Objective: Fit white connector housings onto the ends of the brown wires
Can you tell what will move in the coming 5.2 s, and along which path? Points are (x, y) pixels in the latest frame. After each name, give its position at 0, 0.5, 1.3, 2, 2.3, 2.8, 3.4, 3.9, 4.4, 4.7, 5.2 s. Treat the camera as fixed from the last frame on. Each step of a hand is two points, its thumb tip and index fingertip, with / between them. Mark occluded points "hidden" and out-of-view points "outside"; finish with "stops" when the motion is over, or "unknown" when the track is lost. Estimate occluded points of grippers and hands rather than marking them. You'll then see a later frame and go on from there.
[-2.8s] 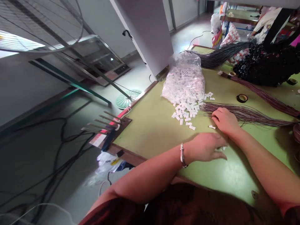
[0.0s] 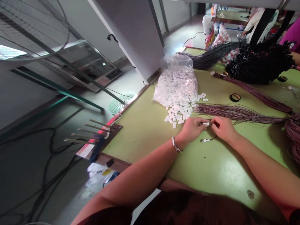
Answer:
white connector housing: (206, 124) (206, 126) (205, 126) (208, 129) (209, 133) (210, 142) stops
white connector housing: hidden hidden hidden hidden hidden hidden (194, 119) (198, 120) (201, 123) stops
brown wire: hidden hidden hidden hidden hidden (207, 117) (207, 119) (206, 120) stops
left hand: (208, 126)/(211, 124) (207, 128)/(210, 127) (206, 127)/(209, 126) (208, 130)/(212, 130) (226, 156)/(225, 154) (194, 124)/(196, 121) (194, 121)/(197, 122) (199, 118)/(198, 119) (202, 124)/(203, 122) stops
right hand: (212, 124)/(211, 127) (212, 125)/(211, 127) (212, 126)/(212, 128) (215, 128)/(216, 130) (206, 120)/(204, 120) (207, 119)/(207, 121) (208, 122)/(207, 125) (208, 122)/(207, 125) (209, 124)/(206, 125) (207, 125)/(207, 128) (209, 125)/(209, 128)

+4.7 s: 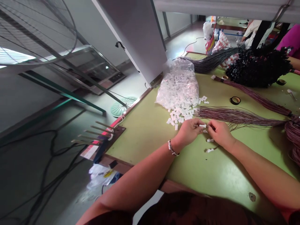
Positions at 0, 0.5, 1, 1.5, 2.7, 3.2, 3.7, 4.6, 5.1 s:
white connector housing: (202, 126) (202, 125) (206, 128) (202, 124) (204, 127) (202, 133) (199, 141) stops
brown wire: (208, 126) (208, 125) (210, 126) (207, 124) (209, 126) (220, 143) (204, 141) stops
white connector housing: hidden hidden hidden hidden hidden hidden hidden (194, 121) (199, 124)
left hand: (203, 128)/(204, 126) (203, 127)/(203, 125) (204, 129)/(207, 128) (205, 126)/(203, 125) (206, 129)/(206, 128) (212, 145)/(212, 145) (189, 123)/(188, 127) (194, 121)/(194, 120) (198, 124)/(200, 122)
right hand: (208, 127)/(208, 130) (210, 127)/(210, 130) (209, 127)/(211, 131) (209, 126)/(210, 129) (209, 127)/(210, 130) (211, 120)/(209, 118) (207, 124)/(207, 125) (207, 125)/(206, 126) (211, 128)/(209, 131)

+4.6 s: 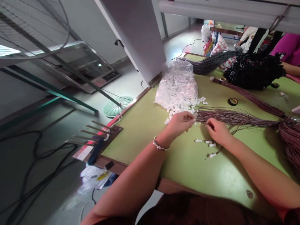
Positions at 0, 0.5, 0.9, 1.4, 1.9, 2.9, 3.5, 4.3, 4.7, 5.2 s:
white connector housing: (194, 121) (200, 124) (203, 124) (203, 124) (203, 127) (205, 130) (205, 129) (203, 142) stops
brown wire: (205, 124) (208, 126) (209, 125) (209, 125) (209, 127) (210, 130) (210, 129) hidden hidden hidden
brown wire: hidden hidden hidden hidden hidden hidden hidden (204, 122) (202, 132) (209, 122)
left hand: (195, 121)/(195, 120) (199, 124)/(201, 122) (202, 124)/(203, 122) (203, 124)/(204, 123) (203, 128)/(207, 127) (206, 132)/(207, 131) (205, 130)/(208, 130) (198, 121)/(200, 124) (190, 114)/(194, 111) (179, 127)/(177, 125)
right hand: (208, 125)/(207, 126) (211, 128)/(209, 131) (213, 127)/(211, 129) (212, 127)/(211, 130) (211, 129)/(210, 131) (210, 131)/(210, 134) (211, 130)/(212, 133) (205, 125)/(205, 125) (203, 133)/(204, 132) (210, 121)/(210, 123)

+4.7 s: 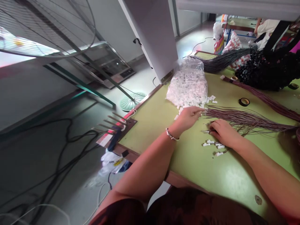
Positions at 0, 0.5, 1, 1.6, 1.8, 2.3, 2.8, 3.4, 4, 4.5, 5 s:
white connector housing: hidden hidden (196, 117) (207, 121) (209, 121) (210, 124) (213, 126) (211, 124) (212, 125) stops
brown wire: (209, 131) (218, 121) (214, 121) (216, 121) (216, 120) (216, 123) (217, 125) (218, 123) (217, 124) stops
left hand: (198, 112)/(202, 110) (187, 124)/(185, 122) (196, 117)/(198, 118) (208, 118)/(207, 122) (210, 123)/(208, 122) (210, 125)/(210, 124) (215, 126)/(211, 126) (213, 127)/(214, 123) (215, 127)/(212, 126) stops
right hand: (211, 132)/(211, 131) (218, 121)/(218, 122) (215, 123)/(214, 125) (217, 124)/(217, 125) (218, 123)/(218, 125) (217, 126)/(217, 129) stops

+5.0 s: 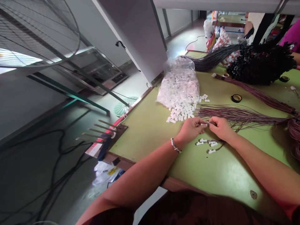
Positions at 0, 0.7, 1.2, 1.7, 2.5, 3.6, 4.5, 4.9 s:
white connector housing: (204, 125) (206, 124) (207, 125) (197, 116) (203, 122) (206, 124) stops
left hand: (207, 126)/(206, 127) (208, 124)/(205, 125) (208, 126)/(206, 126) (199, 117)/(197, 117) (206, 125)/(206, 122) (208, 125)/(206, 124) stops

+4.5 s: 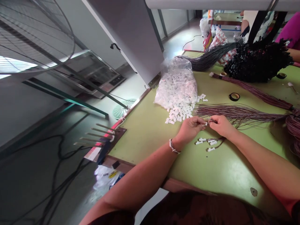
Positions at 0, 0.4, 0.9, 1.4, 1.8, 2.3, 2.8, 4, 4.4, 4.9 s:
white connector housing: (205, 124) (206, 124) (201, 121) (202, 122) (202, 122) (200, 120) (201, 122) (206, 125) stops
left hand: (206, 127)/(205, 125) (206, 126)/(206, 125) (203, 123)/(203, 117) (203, 126)/(204, 120) (203, 126)/(204, 119) (202, 123)/(202, 119) (203, 125)/(202, 121) (207, 126)/(205, 123) (206, 127)/(205, 127) (206, 127)/(203, 131)

